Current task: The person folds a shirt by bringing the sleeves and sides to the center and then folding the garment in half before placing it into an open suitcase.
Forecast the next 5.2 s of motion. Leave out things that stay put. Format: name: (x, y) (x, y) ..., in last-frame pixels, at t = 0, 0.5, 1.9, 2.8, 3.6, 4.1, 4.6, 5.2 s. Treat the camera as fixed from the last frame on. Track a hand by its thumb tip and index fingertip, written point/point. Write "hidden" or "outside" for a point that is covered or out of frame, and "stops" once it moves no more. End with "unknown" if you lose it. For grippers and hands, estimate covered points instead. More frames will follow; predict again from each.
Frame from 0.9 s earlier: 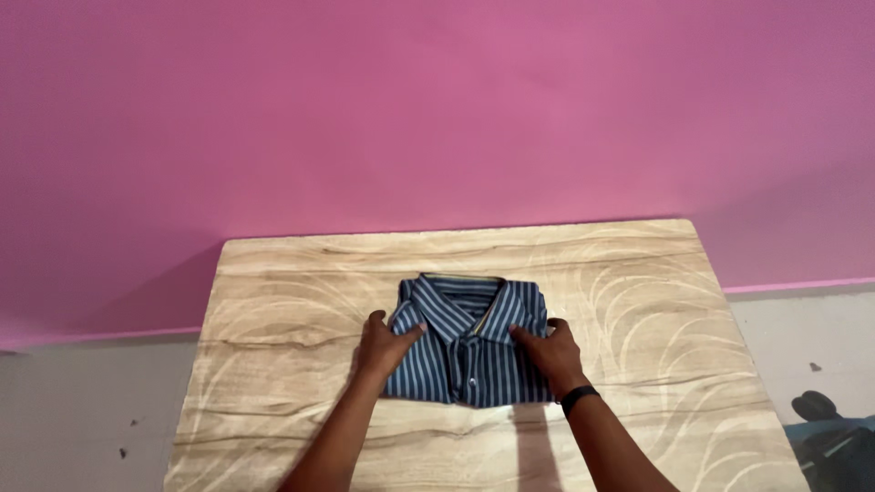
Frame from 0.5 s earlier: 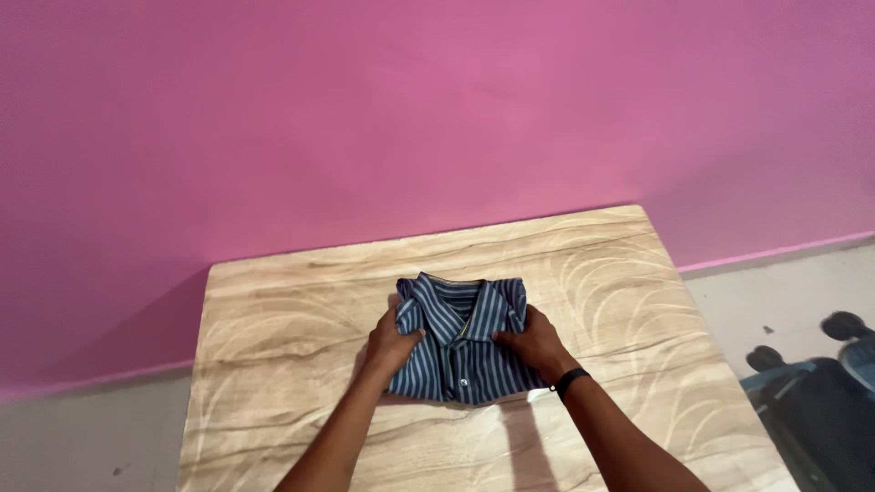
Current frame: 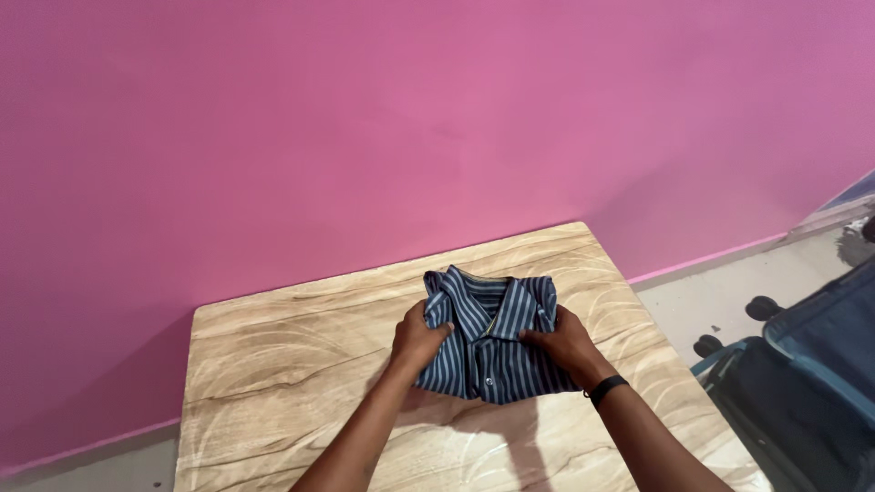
blue striped shirt: (489, 340) (540, 355) (770, 426) outside outside outside outside outside
left hand: (451, 325)/(428, 303) (501, 330)/(476, 306) (725, 396)/(687, 360) outside outside outside/(773, 485) outside/(868, 489) outside/(873, 488)
right hand: (521, 334)/(534, 316) (570, 348)/(579, 328) (799, 439)/(814, 415) outside outside outside outside outside

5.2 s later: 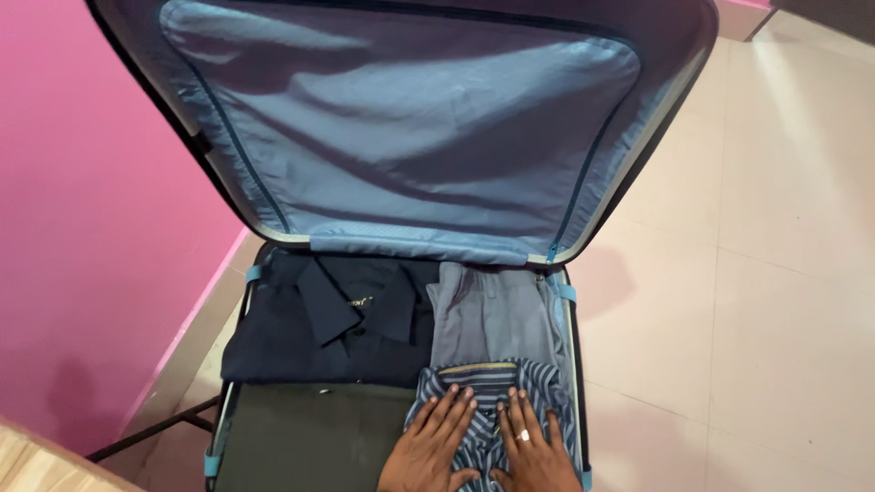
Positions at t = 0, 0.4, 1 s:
blue striped shirt: (491, 433) (498, 440) outside
left hand: (478, 477)/(468, 403) (486, 485)/(479, 413) (496, 490)/(486, 413)
right hand: (494, 476)/(502, 405) (505, 480)/(506, 421) (529, 477)/(524, 400)

